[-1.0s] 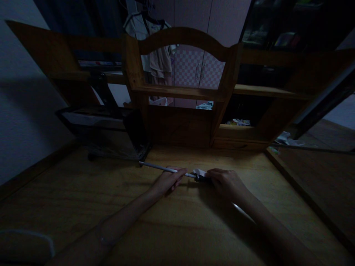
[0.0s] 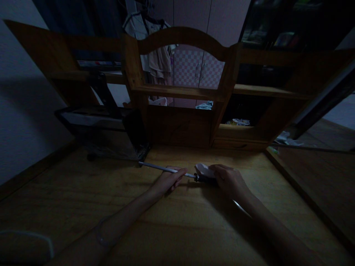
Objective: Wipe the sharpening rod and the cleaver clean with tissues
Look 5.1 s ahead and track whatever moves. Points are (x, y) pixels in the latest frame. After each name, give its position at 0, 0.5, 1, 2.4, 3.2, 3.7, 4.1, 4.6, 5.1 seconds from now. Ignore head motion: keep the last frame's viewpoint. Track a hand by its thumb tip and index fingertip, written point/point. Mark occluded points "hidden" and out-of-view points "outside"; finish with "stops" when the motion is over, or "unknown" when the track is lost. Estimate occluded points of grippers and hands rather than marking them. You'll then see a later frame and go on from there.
white tissue: (204, 170) (193, 173) (199, 172) (193, 175) (204, 169) (192, 175) (193, 175) (209, 165) (203, 167)
left hand: (186, 168)/(180, 180) (187, 169)/(184, 179) (187, 168)/(181, 180) (187, 168)/(185, 178) (187, 169)/(182, 181) (187, 168)/(186, 178) (188, 169)/(186, 178) (188, 169)/(183, 180) (192, 174)/(184, 177)
right hand: (217, 173)/(208, 169) (210, 182)/(197, 176) (212, 177)/(203, 174) (210, 183)/(196, 174) (216, 172)/(207, 167) (210, 182)/(196, 175) (210, 181)/(197, 174) (220, 169)/(211, 162) (216, 172)/(207, 164)

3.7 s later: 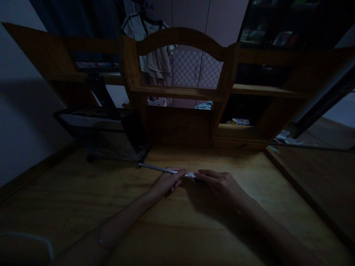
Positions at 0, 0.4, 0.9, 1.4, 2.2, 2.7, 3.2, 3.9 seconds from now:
white tissue: (191, 175) (192, 175) (208, 165) (203, 167) (201, 175) (193, 173) (200, 166) (194, 174)
right hand: (209, 182)/(195, 175) (210, 181)/(196, 174) (220, 168)/(210, 162) (216, 172)/(206, 164) (215, 176)/(203, 173) (211, 183)/(197, 176) (216, 174)/(204, 167) (212, 182)/(198, 176)

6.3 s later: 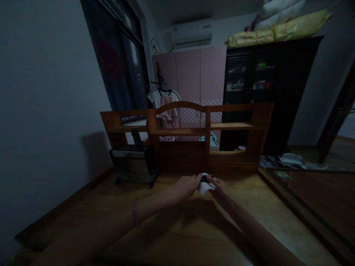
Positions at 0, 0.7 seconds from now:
sharpening rod with black handle: (202, 178) (102, 97)
left hand: (198, 187)/(203, 178) (92, 64)/(95, 68)

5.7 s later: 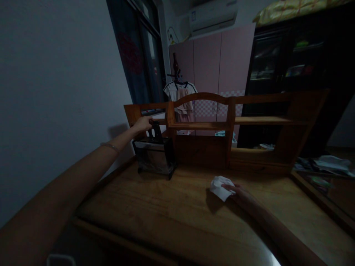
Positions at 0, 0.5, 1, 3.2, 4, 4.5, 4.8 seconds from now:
white tissue: (222, 188) (222, 188) (222, 188) (236, 177) (238, 177) (243, 165) (221, 170)
steel cleaver with black handle: (150, 135) (151, 136) (151, 136) hidden (225, 186) (219, 187) (216, 186)
right hand: (224, 185)/(221, 183) (223, 186)/(220, 185) (224, 185)/(220, 184) (236, 172)/(230, 173) (229, 178)/(229, 173) (242, 171)/(241, 163) (221, 184)/(215, 172)

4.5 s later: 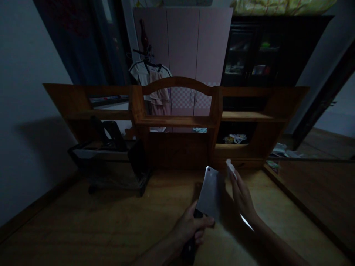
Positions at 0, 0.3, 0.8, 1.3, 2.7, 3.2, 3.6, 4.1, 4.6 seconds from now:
white tissue: (231, 168) (208, 178) (210, 179) (218, 175) (218, 181) (220, 173) (202, 187) (203, 178) (204, 186)
steel cleaver with black handle: (207, 200) (203, 200) (204, 201) (208, 203) (214, 220) (211, 222) stops
left hand: (213, 219)/(208, 210) (214, 219)/(207, 207) (213, 216)/(207, 206) (215, 224)/(209, 208) (210, 209)/(214, 209) (208, 213)/(206, 198) stops
right hand: (230, 177)/(228, 166) (209, 196)/(201, 181) (212, 200)/(205, 181) (215, 189)/(211, 172) (219, 182)/(216, 175) (224, 180)/(221, 170) (212, 198)/(199, 187) (214, 193)/(207, 178) (210, 196)/(200, 184)

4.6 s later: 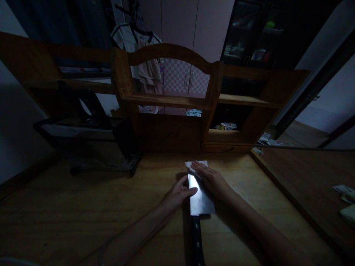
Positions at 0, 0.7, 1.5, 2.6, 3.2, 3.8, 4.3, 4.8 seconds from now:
white tissue: (195, 167) (190, 170) (205, 157) (202, 163) (187, 172) stops
steel cleaver with black handle: (201, 198) (201, 199) (200, 197) (200, 198) (194, 195) stops
right hand: (201, 176)/(192, 165) (200, 178)/(190, 168) (211, 166)/(206, 155) (209, 168)/(202, 159) (195, 185)/(190, 168) (193, 182)/(192, 174) (191, 187)/(190, 175) (195, 186)/(188, 171)

